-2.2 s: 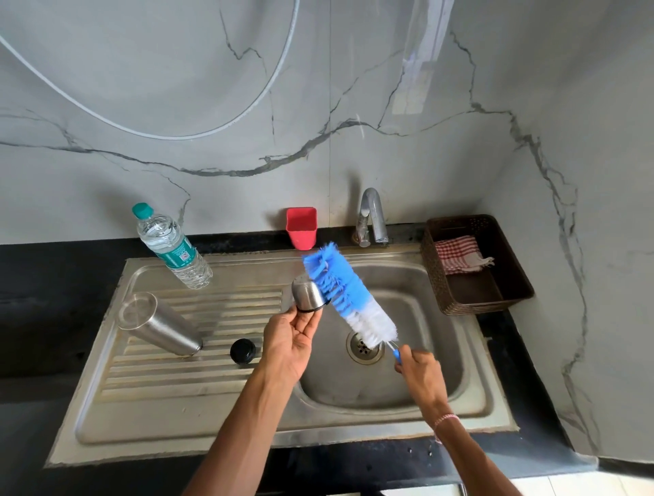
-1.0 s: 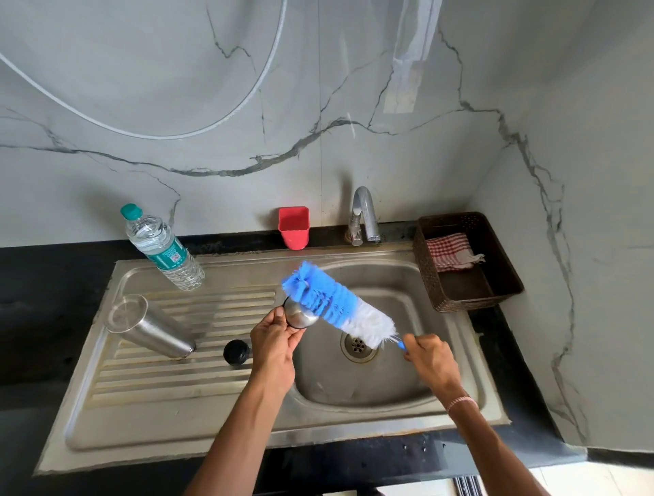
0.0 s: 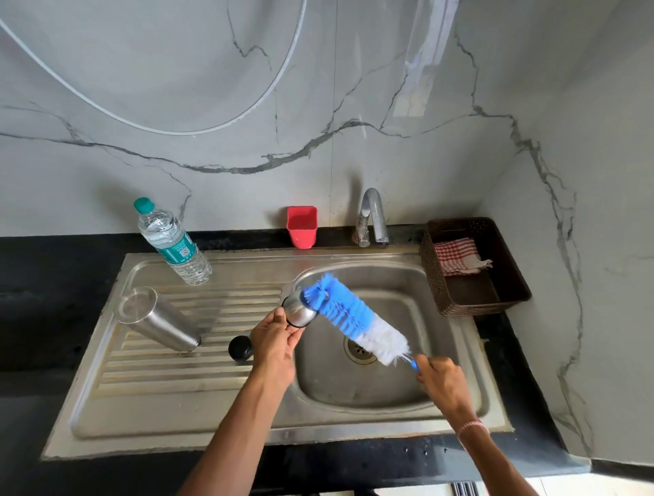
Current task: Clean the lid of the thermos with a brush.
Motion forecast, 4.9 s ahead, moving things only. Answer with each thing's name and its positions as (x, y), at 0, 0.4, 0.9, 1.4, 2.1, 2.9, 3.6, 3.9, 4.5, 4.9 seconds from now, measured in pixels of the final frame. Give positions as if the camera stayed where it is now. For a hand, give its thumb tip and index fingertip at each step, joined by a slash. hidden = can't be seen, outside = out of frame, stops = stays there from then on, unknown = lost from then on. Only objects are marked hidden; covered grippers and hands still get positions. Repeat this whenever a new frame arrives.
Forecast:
blue and white bottle brush: (382, 339) (361, 330) (364, 325) (363, 322) (375, 332) (366, 322) (367, 325) (358, 314) (355, 303) (328, 215)
steel thermos lid: (298, 309) (301, 317) (305, 314) (309, 314) (303, 308) (317, 312) (306, 310) (293, 300) (276, 302) (263, 274)
left hand: (285, 313)/(290, 309) (291, 313)/(299, 308) (289, 315)/(298, 309) (292, 312)/(302, 324) (288, 312)/(295, 314) (303, 315)/(311, 314) (290, 309)/(298, 326) (277, 301)/(284, 308) (263, 306)/(268, 304) (257, 287)/(256, 277)
right hand: (417, 360)/(418, 385) (401, 351)/(403, 375) (401, 348)/(399, 372) (400, 344)/(398, 368) (414, 360)/(418, 386) (405, 355)/(401, 380) (408, 356)/(405, 383) (402, 342)/(400, 368) (397, 326)/(396, 352) (373, 230)/(371, 219)

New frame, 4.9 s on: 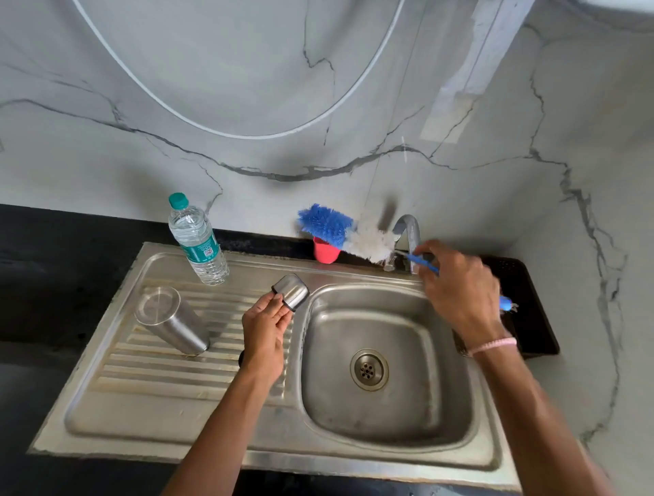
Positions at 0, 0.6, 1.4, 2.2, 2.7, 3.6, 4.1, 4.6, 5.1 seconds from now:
blue and white bottle brush: (371, 242) (351, 202) (336, 213) (371, 192) (377, 215) (378, 348) (359, 362) (363, 339) (367, 336)
steel thermos lid: (290, 290) (279, 295) (265, 294) (275, 300) (276, 309) (309, 295) (321, 298) (320, 280) (318, 284)
left hand: (283, 303)/(283, 293) (269, 305)/(269, 296) (255, 285)/(260, 288) (269, 293)/(275, 293) (270, 306)/(276, 304) (308, 275)/(316, 291) (330, 288)/(322, 299) (327, 267)/(320, 277) (327, 274)/(312, 285)
right hand: (418, 266)/(416, 253) (395, 170)/(386, 172) (358, 182)/(351, 191) (419, 163)/(413, 155) (435, 214)/(420, 211) (428, 413)/(417, 382) (398, 406)/(383, 417) (395, 378)/(391, 392) (403, 367)/(395, 386)

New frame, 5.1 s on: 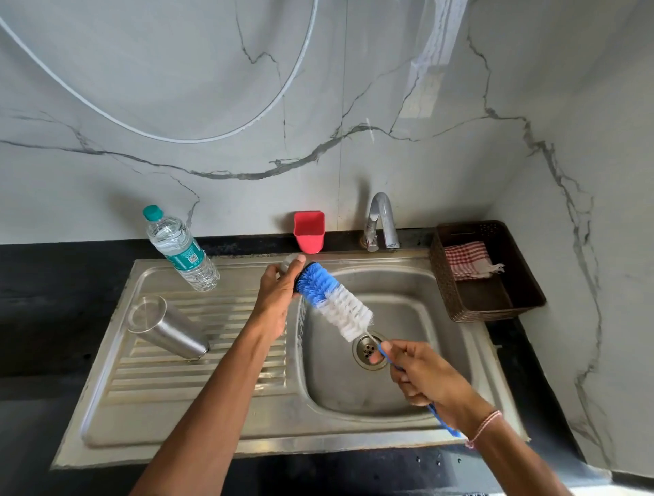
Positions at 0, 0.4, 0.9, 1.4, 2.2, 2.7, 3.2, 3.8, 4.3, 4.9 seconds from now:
blue and white bottle brush: (346, 312) (340, 318) (334, 320) (337, 324) (340, 327) (358, 331) (366, 338) (398, 327) (396, 338) (384, 344)
steel thermos lid: (297, 272) (298, 275) (289, 276) (291, 280) (288, 276) (290, 281) (284, 283) (319, 283) (330, 276) (289, 278)
left hand: (305, 261)/(292, 274) (303, 261)/(302, 272) (293, 263)/(294, 274) (294, 267)/(296, 275) (298, 257)/(295, 273) (295, 261)/(297, 277) (280, 268)/(286, 276) (334, 295)/(321, 261) (341, 300)/(330, 254) (304, 292)/(288, 260)
right hand: (384, 336)/(379, 355) (375, 349)/(366, 363) (372, 347)/(367, 360) (370, 358)/(367, 366) (374, 366)/(378, 374) (384, 366)/(396, 372) (391, 377)/(396, 380) (416, 367)/(423, 377) (414, 375)/(422, 391) (404, 380)/(417, 398)

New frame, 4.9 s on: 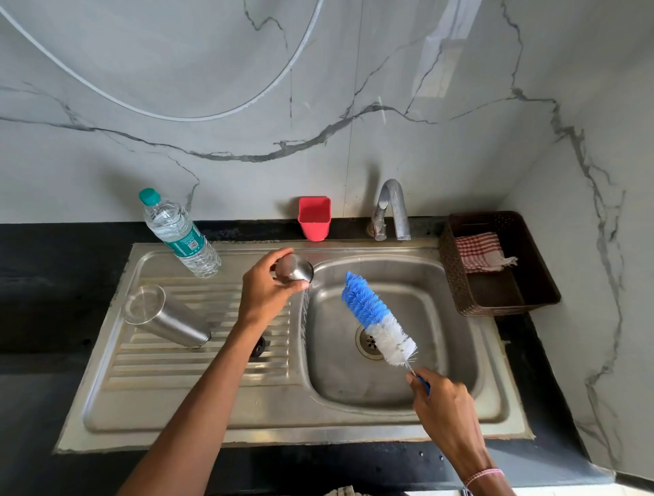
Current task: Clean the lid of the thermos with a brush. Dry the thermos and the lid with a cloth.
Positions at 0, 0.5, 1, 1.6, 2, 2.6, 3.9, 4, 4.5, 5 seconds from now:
blue and white bottle brush: (391, 340) (381, 332) (375, 326) (354, 227) (339, 184) (317, 196) (325, 192) stops
steel thermos lid: (294, 270) (285, 271) (267, 305) (271, 304) (269, 303) (264, 304) stops
left hand: (309, 285)/(293, 251) (296, 279)/(282, 257) (268, 311)/(266, 289) (280, 313)/(265, 282) (278, 314)/(261, 287) (275, 317)/(259, 291) (338, 304)/(327, 282) (364, 306)/(356, 282) (493, 298)/(467, 258) (493, 301)/(465, 259)
right hand: (412, 378)/(425, 397) (395, 365)/(403, 376) (386, 358)/(394, 360) (392, 243)/(394, 234) (379, 157)/(372, 164) (325, 163)/(319, 175) (440, 261)/(441, 248) (471, 281)/(473, 269) (489, 281)/(483, 269) (478, 269)/(471, 263)

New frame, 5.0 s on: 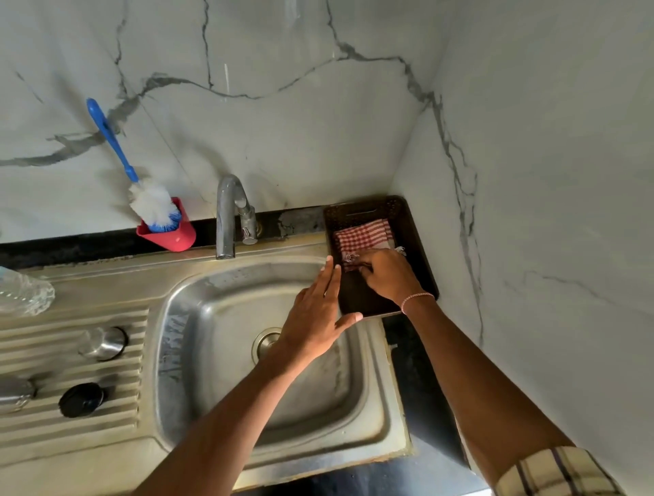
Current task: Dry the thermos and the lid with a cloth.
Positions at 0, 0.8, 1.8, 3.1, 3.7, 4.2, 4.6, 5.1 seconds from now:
steel thermos body: (12, 395) (12, 395) (12, 395) (12, 395) outside outside (86, 359) (143, 372)
red and white checkered cloth: (365, 240) (383, 253) (92, 456) (158, 409) (130, 408) (123, 407) (155, 363) (187, 379)
left hand: (362, 311)/(335, 263) (347, 295)/(331, 251) (94, 384)/(117, 383) (95, 365)/(74, 348) outside outside outside outside/(43, 437)
right hand: (360, 268)/(355, 260) (400, 232)/(409, 217) (74, 469)/(51, 437) (151, 392)/(169, 376) (126, 389)/(136, 377) (120, 385)/(130, 369) (169, 343)/(166, 325) (134, 385)/(162, 336)

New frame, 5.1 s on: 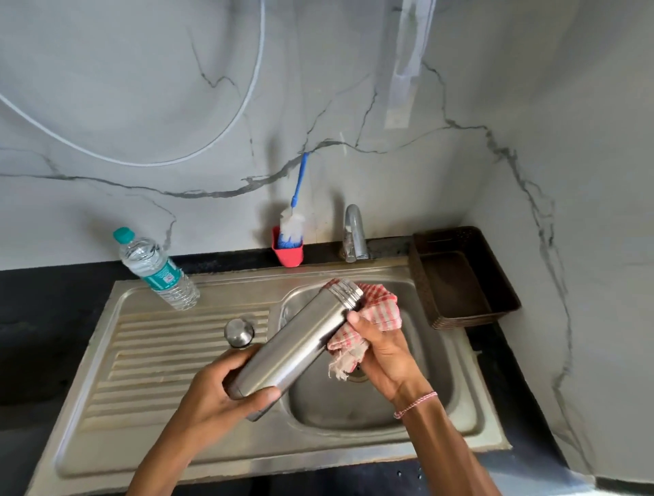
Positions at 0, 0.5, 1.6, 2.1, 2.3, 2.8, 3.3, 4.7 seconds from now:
steel thermos body: (293, 343) (304, 339) (311, 351) (323, 348) (331, 340) (333, 345) (341, 346) (358, 317)
red and white checkered cloth: (365, 324) (362, 316) (377, 334) (386, 340) (394, 335) (396, 331) (401, 340) (381, 333)
left hand: (280, 398)/(275, 354) (291, 394)/(284, 335) (258, 346)/(288, 378) (283, 333)/(289, 345) (296, 360)/(287, 332) (309, 385)/(285, 340) (309, 349)/(300, 339) (324, 354)/(303, 324)
right hand: (341, 318)/(341, 298) (402, 290)/(351, 289) (376, 318)/(352, 308) (393, 316)/(367, 313) (403, 310)/(373, 307) (405, 301)/(374, 303) (409, 310)/(374, 310) (384, 303)/(358, 296)

